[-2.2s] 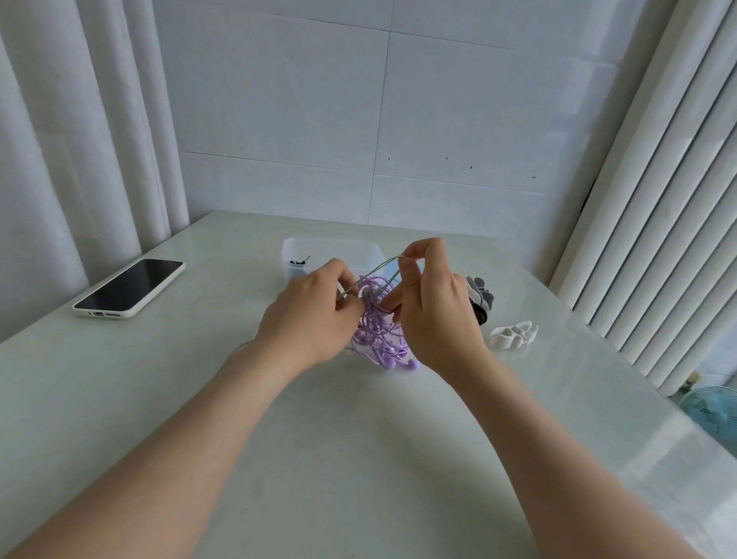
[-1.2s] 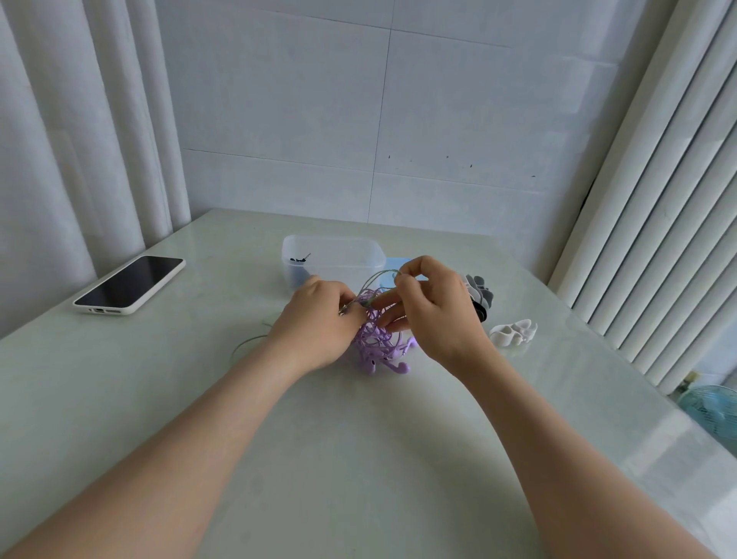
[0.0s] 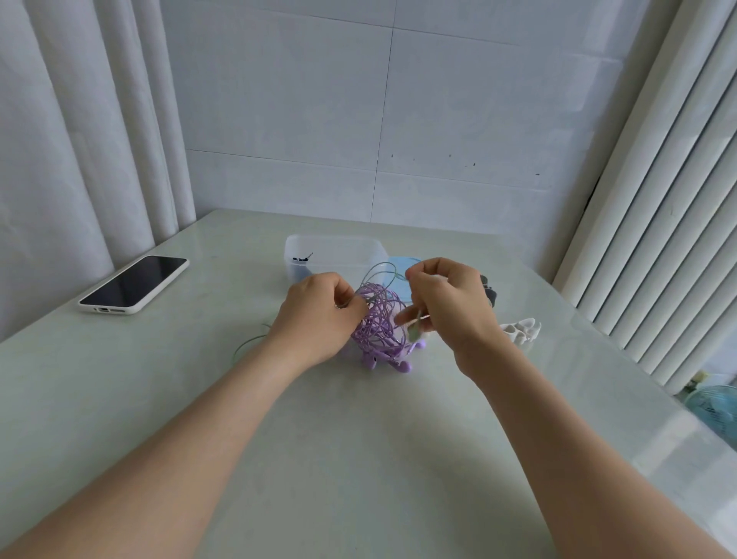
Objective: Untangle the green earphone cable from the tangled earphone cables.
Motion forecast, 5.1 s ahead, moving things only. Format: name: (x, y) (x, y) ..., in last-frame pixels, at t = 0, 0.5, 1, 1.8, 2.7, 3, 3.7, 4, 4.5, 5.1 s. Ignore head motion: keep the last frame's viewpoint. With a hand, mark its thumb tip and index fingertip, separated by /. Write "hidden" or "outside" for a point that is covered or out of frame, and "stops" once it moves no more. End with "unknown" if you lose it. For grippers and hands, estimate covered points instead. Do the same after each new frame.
green earphone cable: (381, 272) (382, 274) (381, 267) (327, 313) (296, 356) (307, 368) (289, 369) (307, 387) (323, 399) (350, 404)
tangled purple earphone cables: (381, 326) (381, 327) (374, 321) (351, 307) stops
left hand: (358, 296)/(354, 304) (359, 295)/(353, 303) (370, 298)/(359, 291) (304, 268)/(320, 268) (323, 293)/(362, 304) (267, 287)/(271, 286) (264, 321)/(277, 309) (265, 321)/(266, 310) (346, 288)/(346, 279) (347, 267)/(358, 274)
right hand: (417, 289)/(408, 288) (381, 287)/(387, 296) (417, 250)/(414, 265) (358, 333)/(367, 295) (400, 298)/(390, 288) (340, 309)/(318, 304) (323, 380)/(342, 391) (339, 366)/(379, 370) (347, 299)/(338, 277) (412, 306)/(405, 330)

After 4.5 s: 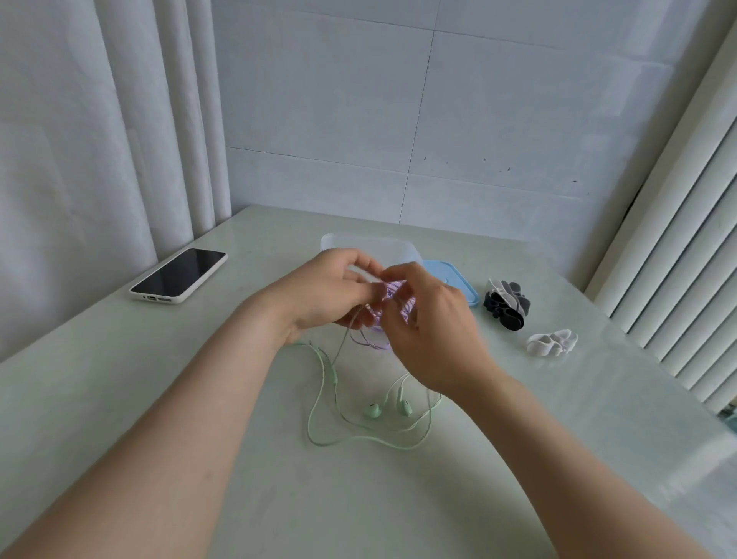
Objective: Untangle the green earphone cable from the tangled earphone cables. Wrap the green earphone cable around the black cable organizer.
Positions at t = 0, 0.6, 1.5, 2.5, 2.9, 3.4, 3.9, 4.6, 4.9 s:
green earphone cable: (359, 398) (385, 404) (387, 403) stops
black cable organizer: (504, 311) (504, 311) (501, 305) (440, 288) (417, 271) (421, 272) (428, 275) (420, 272) (422, 274)
left hand: (385, 290)/(385, 281) (387, 270)/(397, 277) (413, 302)/(420, 296) (422, 279)/(430, 293) (400, 260)/(408, 278) (417, 297)/(425, 278) (411, 265)/(429, 286) (404, 256)/(422, 277) (401, 259)/(422, 277)
right hand: (387, 301)/(378, 279) (450, 311)/(442, 335) (521, 328)/(501, 304) (452, 275)/(431, 264) (440, 283)/(439, 299) (427, 272)/(406, 260) (442, 275)/(431, 268) (434, 269)/(428, 277) (438, 270)/(431, 274)

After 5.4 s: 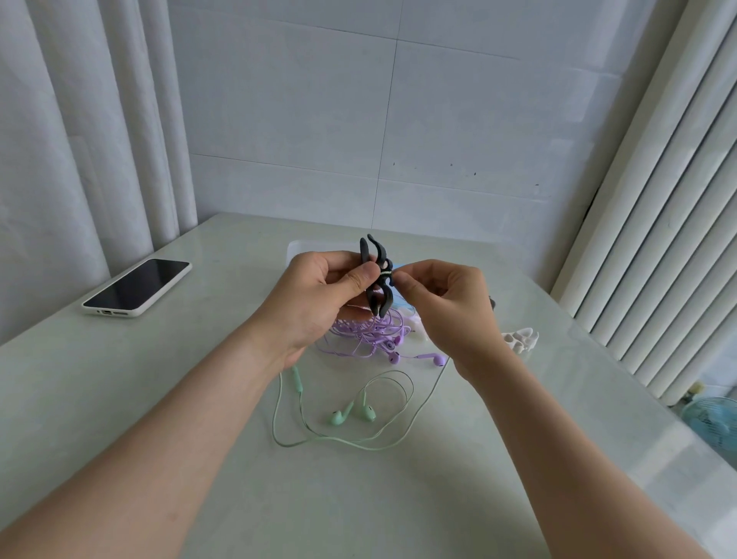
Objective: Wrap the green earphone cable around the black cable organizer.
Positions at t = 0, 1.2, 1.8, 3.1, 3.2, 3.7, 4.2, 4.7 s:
green earphone cable: (355, 409) (354, 411) (364, 405) (370, 401) stops
black cable organizer: (378, 275) (377, 281) (387, 284) (386, 297) (389, 298) (396, 289) (362, 281) (377, 304)
left hand: (371, 269)/(386, 270) (392, 273)/(381, 277) (376, 286)/(389, 274) (373, 284)/(391, 283) (378, 284)/(395, 284) (380, 287)/(390, 280) (358, 267)/(359, 273) (372, 297)/(387, 290)
right hand: (400, 275)/(395, 281) (409, 270)/(391, 284) (432, 274)/(418, 285) (421, 255)/(422, 267) (424, 254)/(424, 265) (414, 290)/(409, 296) (383, 335)/(381, 346) (405, 284)/(402, 300)

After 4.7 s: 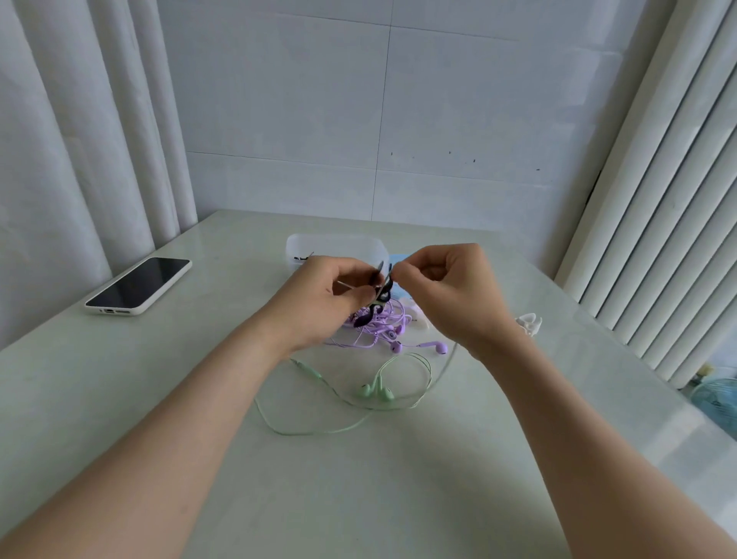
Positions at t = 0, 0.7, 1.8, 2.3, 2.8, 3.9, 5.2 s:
green earphone cable: (372, 392) (374, 391) (377, 387) (385, 384) (408, 364) (408, 364) (408, 359)
black cable organizer: (377, 294) (372, 258) (377, 256) (358, 274) (389, 270) (385, 296) (389, 259)
left hand: (371, 286)/(387, 279) (358, 256)/(364, 251) (360, 259)/(371, 246) (346, 271)/(359, 262) (373, 274)/(388, 257) (390, 289)/(397, 281) (377, 263)/(387, 251)
right hand: (404, 272)/(401, 288) (390, 295)/(378, 313) (397, 267)/(386, 295) (401, 265)/(399, 284) (434, 274)/(421, 286) (409, 257)/(409, 288) (404, 262)/(415, 294)

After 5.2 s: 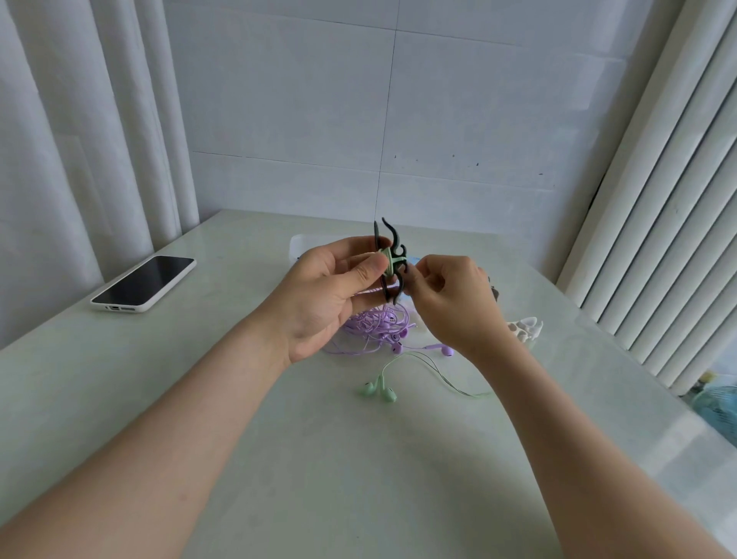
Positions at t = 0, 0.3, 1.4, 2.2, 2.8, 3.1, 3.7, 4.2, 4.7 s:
green earphone cable: (409, 360) (406, 357) (397, 292) (371, 278) (399, 294) (381, 264) (367, 287) (400, 308) (382, 247)
black cable organizer: (391, 260) (358, 250) (401, 290) (367, 273) (403, 293) (385, 261) (366, 283) (405, 308) (386, 249)
left hand: (379, 264)/(389, 253) (352, 248)/(353, 249) (385, 292)/(398, 275) (362, 270)/(359, 263) (387, 293)/(400, 275) (371, 263)/(374, 251) (357, 283)/(367, 267) (388, 305)/(409, 294) (374, 253)/(394, 244)
right hand: (406, 264)/(416, 296) (391, 298)/(387, 322) (416, 256)/(415, 275) (391, 290)/(391, 316) (428, 257)/(422, 270) (398, 274)/(402, 292) (401, 273)/(401, 294) (429, 239)/(440, 279) (405, 258)/(400, 296)

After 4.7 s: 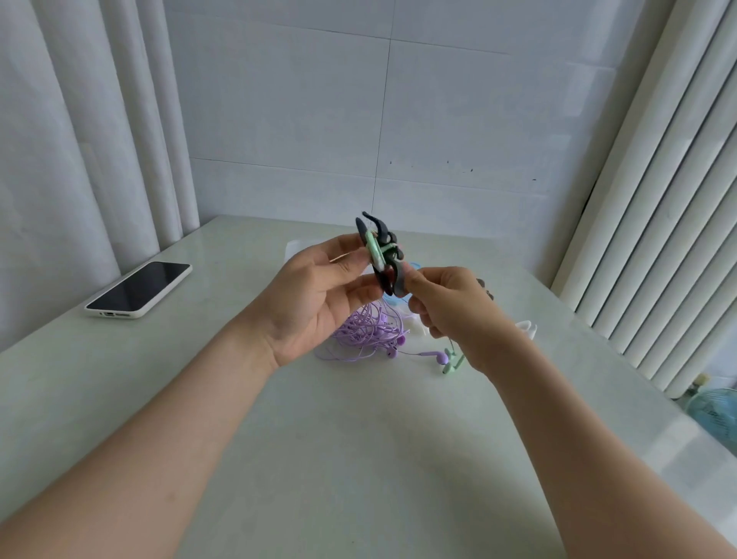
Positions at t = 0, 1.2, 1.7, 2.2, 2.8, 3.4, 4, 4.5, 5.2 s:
green earphone cable: (377, 251) (349, 249) (378, 296) (381, 290) (394, 305) (373, 272) (371, 290) (370, 311) (375, 270)
black cable organizer: (381, 254) (347, 256) (376, 296) (382, 296) (397, 311) (377, 270) (368, 290) (368, 313) (378, 270)
left hand: (368, 258)/(389, 249) (340, 248)/(351, 259) (368, 292)/(378, 282) (370, 289)/(385, 296) (389, 303)/(405, 305) (365, 275)/(367, 263) (362, 287)/(366, 281) (365, 301)/(382, 299) (364, 276)/(367, 266)
right hand: (400, 262)/(395, 301) (371, 295)/(370, 312) (414, 256)/(412, 271) (433, 233)/(429, 250) (420, 252)/(415, 269) (393, 300)/(395, 316) (404, 287)/(396, 296) (404, 271)/(395, 259) (391, 290)/(386, 304)

